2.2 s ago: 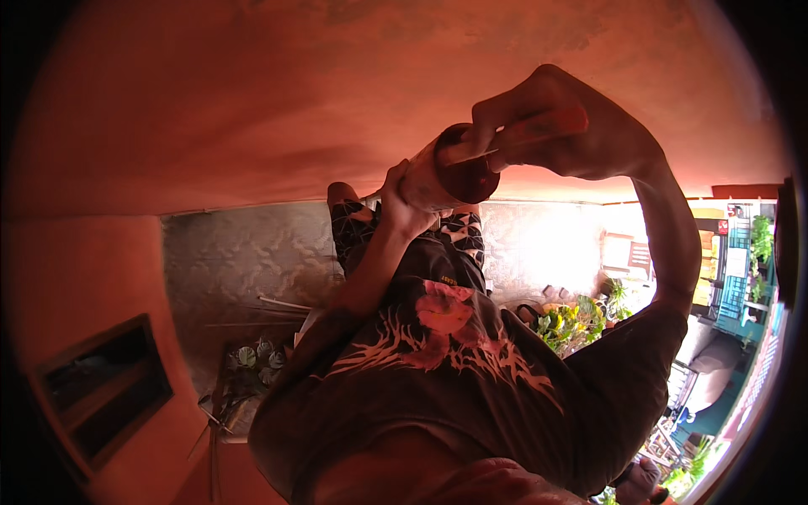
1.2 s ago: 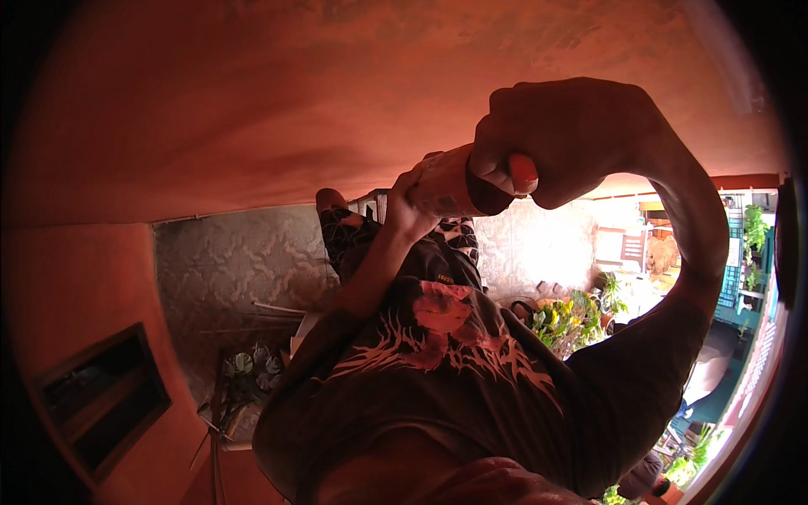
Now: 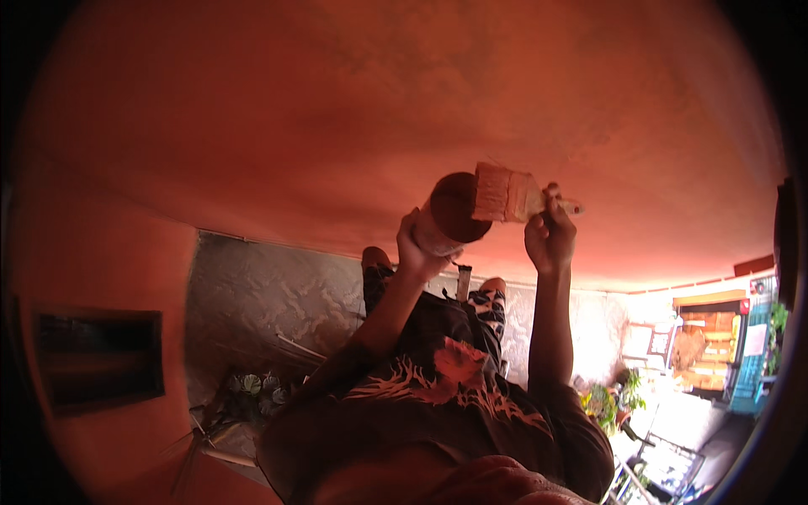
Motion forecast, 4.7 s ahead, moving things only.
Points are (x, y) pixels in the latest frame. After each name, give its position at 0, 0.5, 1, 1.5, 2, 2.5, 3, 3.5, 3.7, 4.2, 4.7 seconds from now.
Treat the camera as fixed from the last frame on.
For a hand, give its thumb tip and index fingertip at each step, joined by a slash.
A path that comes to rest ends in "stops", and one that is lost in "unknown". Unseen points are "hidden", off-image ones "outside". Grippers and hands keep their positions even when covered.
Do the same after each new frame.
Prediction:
paint-stained plastic cup: (454, 213) (437, 201) (387, 204) (331, 201) (360, 197) (326, 213) (345, 208) (333, 215) (342, 212) (334, 211) (356, 206)
wide paintbrush with orange-tipped handle: (524, 198) (496, 190) (472, 93) (487, 57) (609, 119) (326, 46) (432, 30) outside (616, 75) (174, 88) (662, 127)
left hand: (409, 208)/(442, 200) (395, 199)/(432, 192) (349, 209)/(385, 196) (303, 213)/(341, 192) (332, 203)/(361, 188) (303, 223)/(329, 204) (313, 217)/(336, 201) (307, 221)/(330, 204) (314, 218)/(335, 205) (311, 214)/(339, 196) (332, 204)/(370, 191)
right hand: (552, 199)/(550, 190) (522, 197)/(516, 185) (489, 111)/(500, 85) (464, 66)/(471, 43) (609, 102)/(622, 86) (309, 85)/(299, 47) (414, 41)/(407, 7) (451, 0)/outside (593, 47)/(595, 39) (185, 99)/(160, 72) (664, 128)/(664, 114)

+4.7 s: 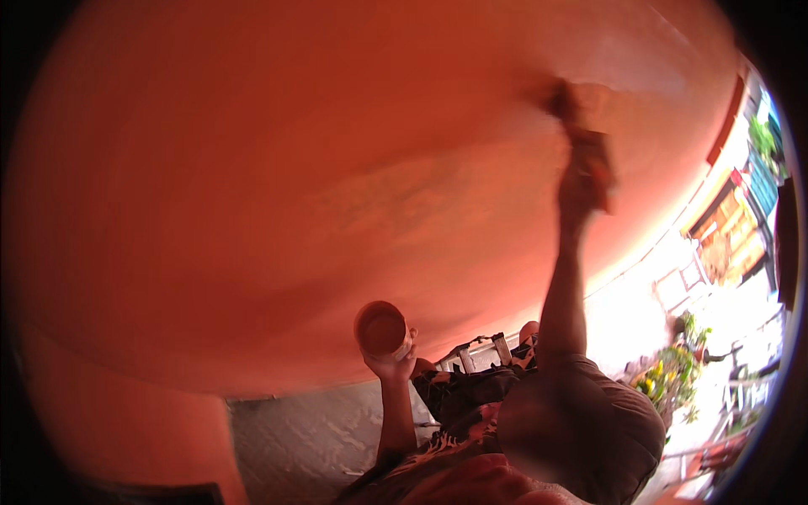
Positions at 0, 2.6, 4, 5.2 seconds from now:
paint-stained plastic cup: (383, 332) (397, 313) (453, 311) (470, 321)
wide paintbrush with orange-tipped handle: (583, 141) (555, 143) (574, 153) (518, 275)
left hand: (361, 339)/(388, 315) (394, 309)/(419, 299) (432, 308)/(465, 297) (427, 317)/(457, 295)
right hand: (585, 142)/(579, 130) (549, 157)/(544, 144) (567, 155)/(563, 144) (502, 288)/(506, 285)

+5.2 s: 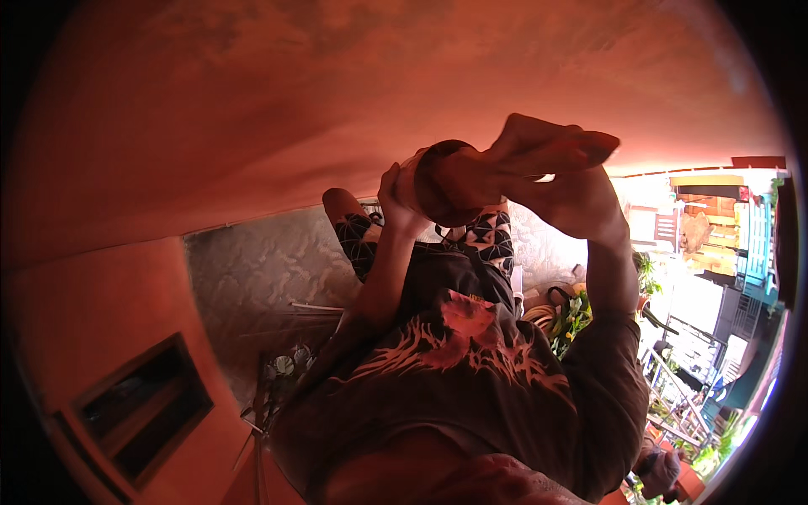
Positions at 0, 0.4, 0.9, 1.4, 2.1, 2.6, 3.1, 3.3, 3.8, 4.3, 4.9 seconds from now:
paint-stained plastic cup: (437, 182) (429, 183) (446, 175) (450, 179) (460, 174) (463, 174) (476, 130) (484, 123) (405, 140) (437, 141) (435, 147)
wide paintbrush with orange-tipped handle: (518, 164) (471, 164) (502, 149) (487, 154) (521, 185) (529, 150) (663, 126) (698, 121) (686, 53) (733, 99) (736, 115)
left hand: (386, 165)/(428, 146) (388, 164)/(431, 147) (394, 164)/(430, 146) (409, 163)/(443, 148) (415, 159)/(452, 149) (421, 151)/(461, 140) (446, 123)/(493, 120) (461, 119)/(511, 119) (407, 143)/(439, 127) (433, 136)/(469, 131) (427, 145)/(461, 140)
right hand: (490, 172)/(497, 170) (455, 178)/(462, 167) (487, 155)/(493, 155) (479, 164)/(472, 147) (535, 199)/(516, 196) (537, 180)/(528, 169) (679, 145)/(681, 131) (705, 150)/(711, 139) (675, 47)/(697, 51) (728, 103)/(726, 88) (736, 113)/(738, 109)

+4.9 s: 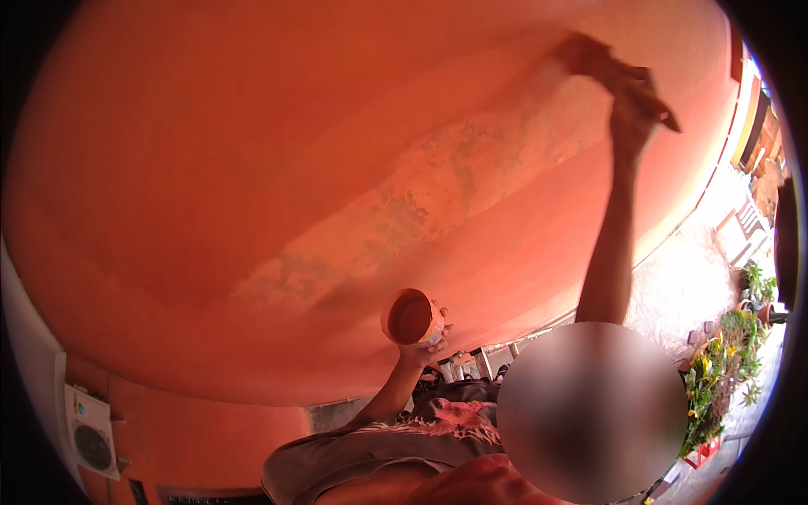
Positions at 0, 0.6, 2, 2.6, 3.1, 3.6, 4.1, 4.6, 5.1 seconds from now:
paint-stained plastic cup: (413, 319) (419, 305) (403, 307) (399, 323) (392, 330) (384, 336) (386, 339) (385, 341) (394, 341)
wide paintbrush with orange-tipped handle: (616, 78) (462, 139) (360, 236) (440, 148) (575, 71) (262, 301) (440, 132) (346, 149) (224, 315)
left hand: (407, 320)/(432, 308) (419, 297)/(444, 290) (405, 306)/(424, 300) (386, 324)/(415, 309) (378, 334)/(404, 317) (371, 339)/(397, 323) (371, 340)/(397, 323) (371, 340)/(394, 324) (381, 339)/(401, 326)
right hand: (613, 78)/(613, 68) (457, 151)/(450, 140) (385, 219)/(357, 201) (433, 148)/(419, 125) (554, 77)/(558, 69) (274, 299)/(249, 292) (431, 133)/(428, 122) (337, 163)/(342, 140) (234, 311)/(210, 302)

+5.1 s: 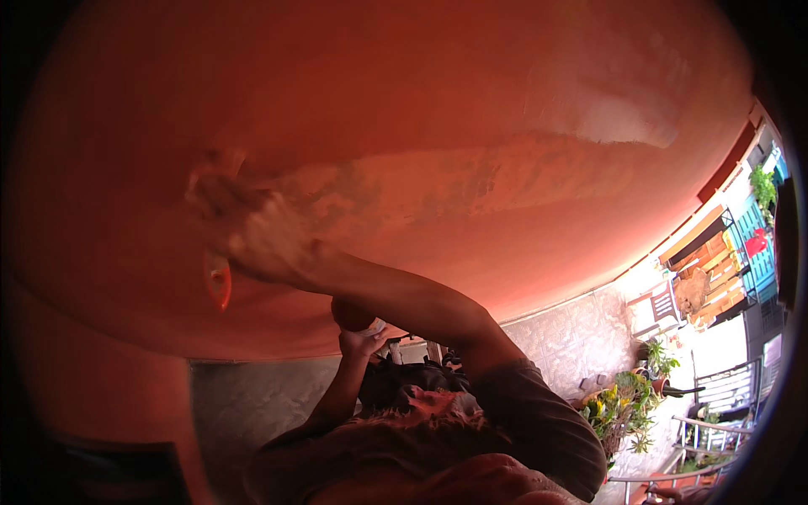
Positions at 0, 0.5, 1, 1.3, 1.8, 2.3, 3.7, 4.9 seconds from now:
paint-stained plastic cup: (356, 316) (362, 322) (340, 332) (344, 330) (352, 322) (330, 335) (380, 297) (435, 277)
wide paintbrush with orange-tipped handle: (217, 221) (571, 152) (190, 244) (564, 150) (245, 227) (442, 168) (601, 181) (600, 189)
left hand: (342, 310)/(369, 301) (341, 319)/(372, 304) (323, 333)/(348, 313) (325, 332)/(351, 312) (329, 323)/(354, 307) (321, 333)/(344, 315) (384, 291)/(404, 288) (448, 271)/(464, 275)
right hand: (232, 219)/(206, 193) (562, 131)/(563, 110) (219, 251)/(186, 223) (560, 150)/(573, 147) (244, 243)/(233, 232) (445, 172)/(454, 161) (597, 187)/(598, 175) (602, 188)/(599, 181)

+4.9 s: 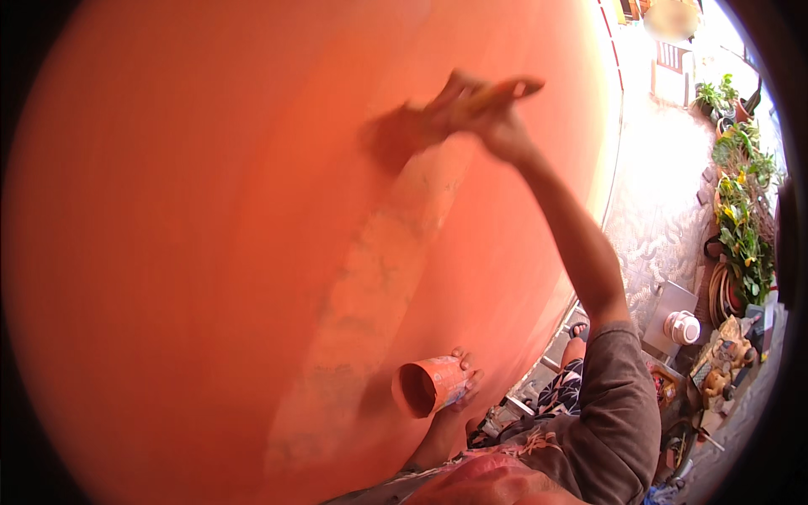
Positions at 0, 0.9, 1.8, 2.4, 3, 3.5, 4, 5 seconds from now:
paint-stained plastic cup: (427, 386) (428, 390) (422, 408) (415, 449) (370, 493) (380, 482) (382, 493) (389, 502)
wide paintbrush with orange-tipped handle: (452, 116) outside outside outside outside (117, 344) (213, 497) (219, 502)
left hand: (438, 364)/(454, 354) (431, 371)/(452, 360) (427, 394)/(450, 379) (417, 442)/(441, 424) (359, 488)/(373, 468) (369, 485)/(372, 462) (373, 493)/(370, 471) (381, 503)/(375, 482)
right hand: (451, 113)/(438, 110) (482, 5)/(471, 0) outside outside outside (131, 353)/(121, 332) (207, 494)/(203, 486) outside

